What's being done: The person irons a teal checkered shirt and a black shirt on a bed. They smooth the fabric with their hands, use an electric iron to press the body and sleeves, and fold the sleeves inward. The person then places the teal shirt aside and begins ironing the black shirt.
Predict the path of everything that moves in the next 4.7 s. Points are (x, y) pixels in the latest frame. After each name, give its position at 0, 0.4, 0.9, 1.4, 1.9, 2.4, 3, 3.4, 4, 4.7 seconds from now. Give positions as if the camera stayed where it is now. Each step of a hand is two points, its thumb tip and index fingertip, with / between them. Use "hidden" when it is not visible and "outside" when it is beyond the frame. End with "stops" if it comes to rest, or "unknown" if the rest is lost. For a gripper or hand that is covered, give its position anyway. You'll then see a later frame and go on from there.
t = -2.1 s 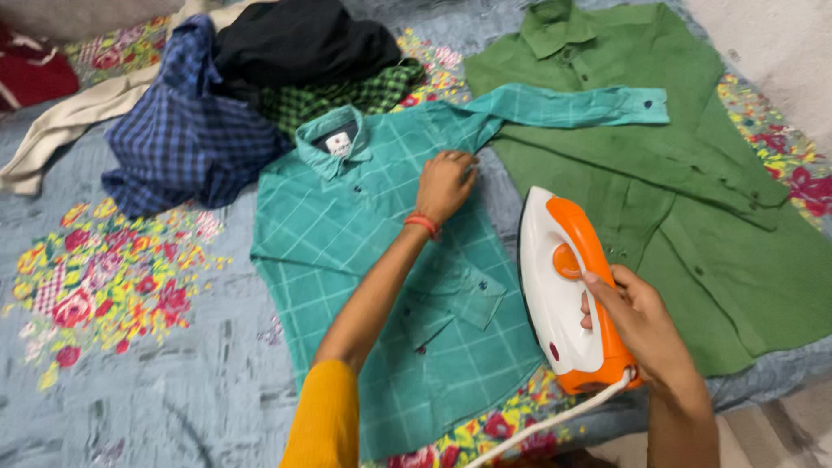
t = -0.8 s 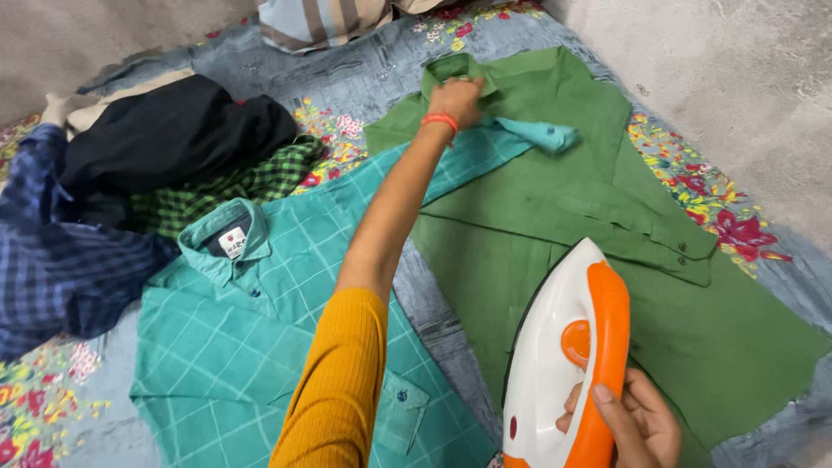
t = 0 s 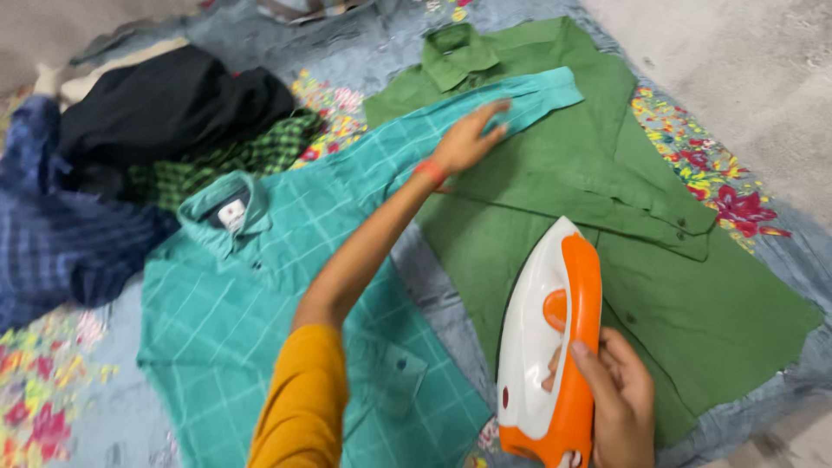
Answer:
orange and white electric iron: (551, 344) (519, 288) (423, 165) (394, 184) (406, 194) (405, 184) (375, 215) (370, 193) (389, 199) (435, 158)
teal checkered shirt: (293, 319) (303, 354) stops
left hand: (504, 130)/(506, 107) (421, 337)/(440, 327) (368, 449)/(403, 437) (361, 234)/(336, 203) (363, 231)/(338, 204) (362, 233)/(337, 205) (336, 231)/(306, 204) (335, 233)/(307, 204) (336, 230)/(309, 204) (397, 176)/(385, 152)
right hand: (581, 349)/(567, 342) (560, 271)/(546, 269) (411, 125)/(405, 141) (367, 153)/(393, 154) (380, 165)/(406, 170) (379, 155)/(407, 163) (346, 187)/(374, 189) (340, 162)/(369, 155) (364, 166)/(391, 165) (413, 120)/(440, 129)

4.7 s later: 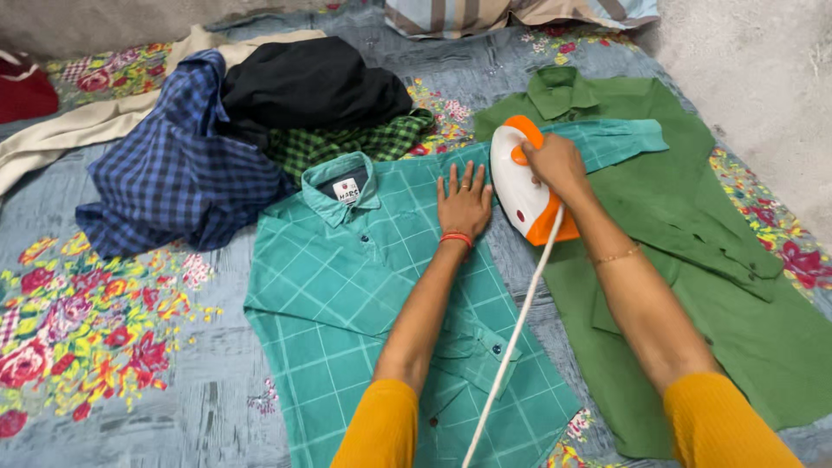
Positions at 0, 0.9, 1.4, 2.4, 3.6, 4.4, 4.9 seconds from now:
orange and white electric iron: (530, 179) (572, 171) (588, 175) (626, 170) (495, 257) (82, 423) (72, 413)
left hand: (489, 187)/(481, 165) (491, 188)/(491, 166) (490, 189)/(489, 167) (486, 193)/(486, 170) (495, 240)/(502, 245) outside/(23, 448) (2, 453)/(21, 445)
right hand: (523, 142)/(540, 156) (575, 134)/(589, 150) (590, 137)/(604, 152) (632, 130)/(640, 155) (488, 288)/(494, 256) (503, 209)/(496, 217) (228, 369)/(228, 370)

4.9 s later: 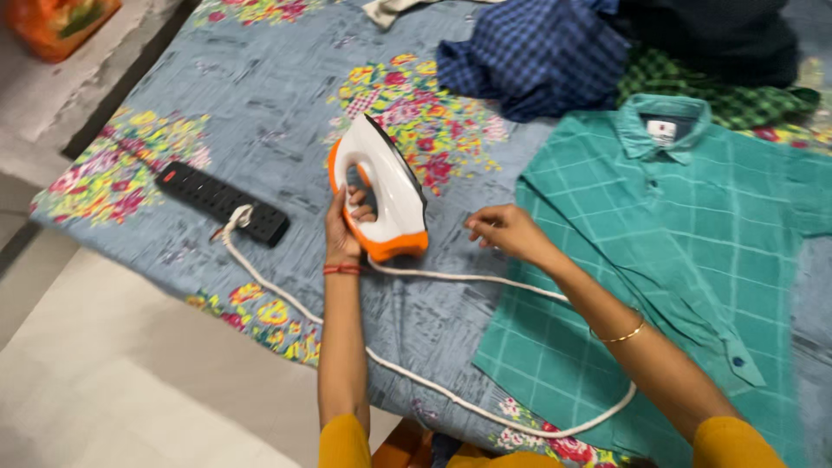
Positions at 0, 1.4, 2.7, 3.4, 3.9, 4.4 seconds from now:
teal checkered shirt: (657, 273) (657, 273) (657, 273) (635, 272) (723, 250) (636, 278)
left hand: (341, 189)/(349, 192) (559, 372)/(515, 278) (554, 244)/(565, 218) (766, 202)/(768, 165) (762, 193)/(760, 165) (598, 210)/(649, 214)
right hand: (475, 226)/(470, 228) (517, 300)/(513, 289) outside outside outside (715, 239)/(725, 218)

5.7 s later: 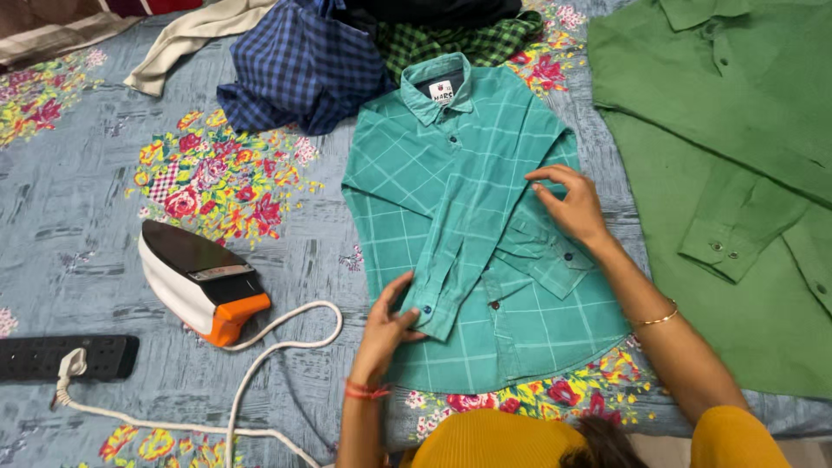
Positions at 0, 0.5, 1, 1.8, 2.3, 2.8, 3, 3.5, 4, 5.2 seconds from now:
orange and white electric iron: (202, 283) (202, 283) (202, 283) (202, 283) (202, 283) (202, 283) (202, 283) (177, 299) (218, 266) (513, 209)
left hand: (415, 312)/(409, 275) (451, 147)/(448, 139) (517, 83)/(496, 69) (496, 87)/(502, 68) (503, 120)/(506, 96) (483, 145)/(481, 115) (443, 185)/(433, 152) (166, 363)/(143, 360) (141, 393)/(153, 368) (447, 231)/(414, 200)
right hand: (536, 189)/(530, 178) (559, 149)/(559, 125) (564, 143)/(559, 130) (568, 136)/(565, 120) (505, 141)/(521, 107) (496, 136)/(519, 100) (470, 150)/(492, 106) (199, 380)/(208, 369) (181, 322)/(171, 298) (494, 182)/(488, 153)

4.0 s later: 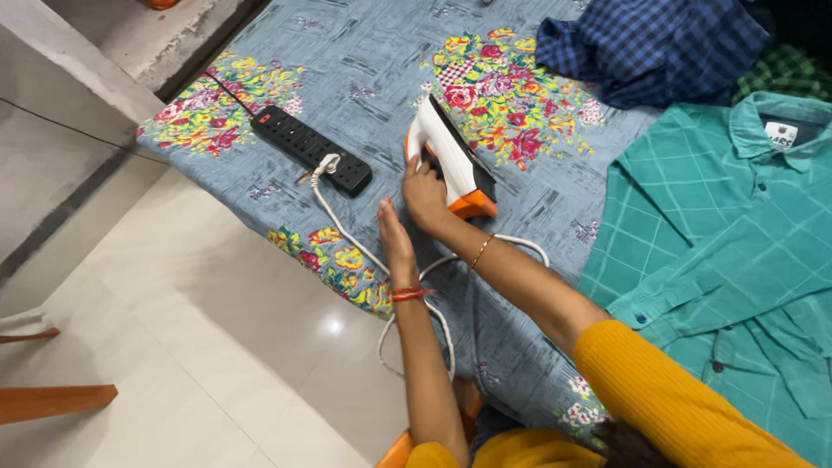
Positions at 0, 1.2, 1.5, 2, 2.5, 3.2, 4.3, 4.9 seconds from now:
orange and white electric iron: (450, 159) (814, 289) (814, 268) outside outside outside outside (737, 319)
left hand: (382, 209)/(386, 198) (716, 260)/(701, 211) (726, 304)/(742, 260) (726, 304)/(740, 259) (725, 303)/(738, 257) (727, 302)/(742, 255) (714, 310)/(739, 278) (648, 376)/(676, 363)
right hand: (415, 180)/(420, 158) outside outside outside outside outside outside (773, 278)/(802, 253)

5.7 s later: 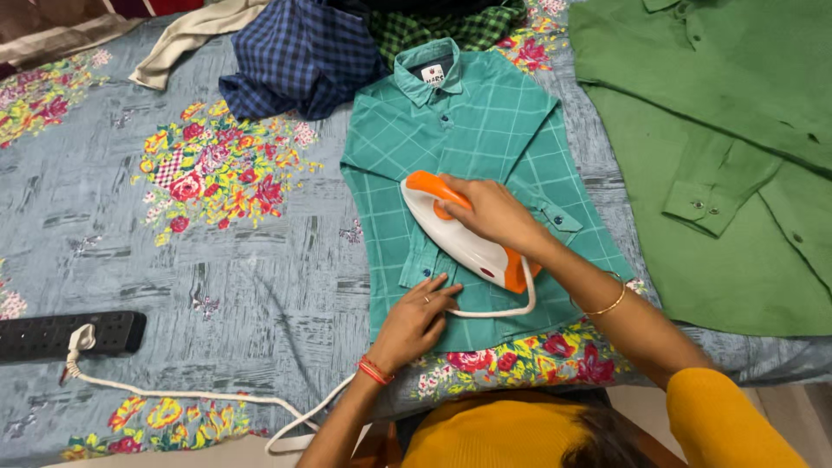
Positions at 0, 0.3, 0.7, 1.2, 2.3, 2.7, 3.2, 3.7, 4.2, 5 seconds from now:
orange and white electric iron: (468, 233) (471, 241) (477, 259) (473, 260) (443, 286) (485, 257) (513, 184) (525, 114) (550, 144) (267, 198)
left hand: (441, 318)/(452, 308) (438, 321)/(448, 312) (432, 324)/(443, 315) (416, 324)/(429, 310) (390, 324)/(396, 315) (383, 276)/(396, 268) (467, 248)/(457, 210) (467, 244)/(457, 207) (471, 263)/(472, 235) (217, 332)/(219, 324)
right hand: (440, 207)/(441, 173) (444, 212)/(446, 183) (450, 234)/(446, 203) (449, 236)/(440, 204) (416, 276)/(414, 241) (480, 233)/(476, 198) (499, 151)/(509, 124) (516, 79)/(532, 55) (540, 107)/(551, 95) (271, 246)/(224, 223)

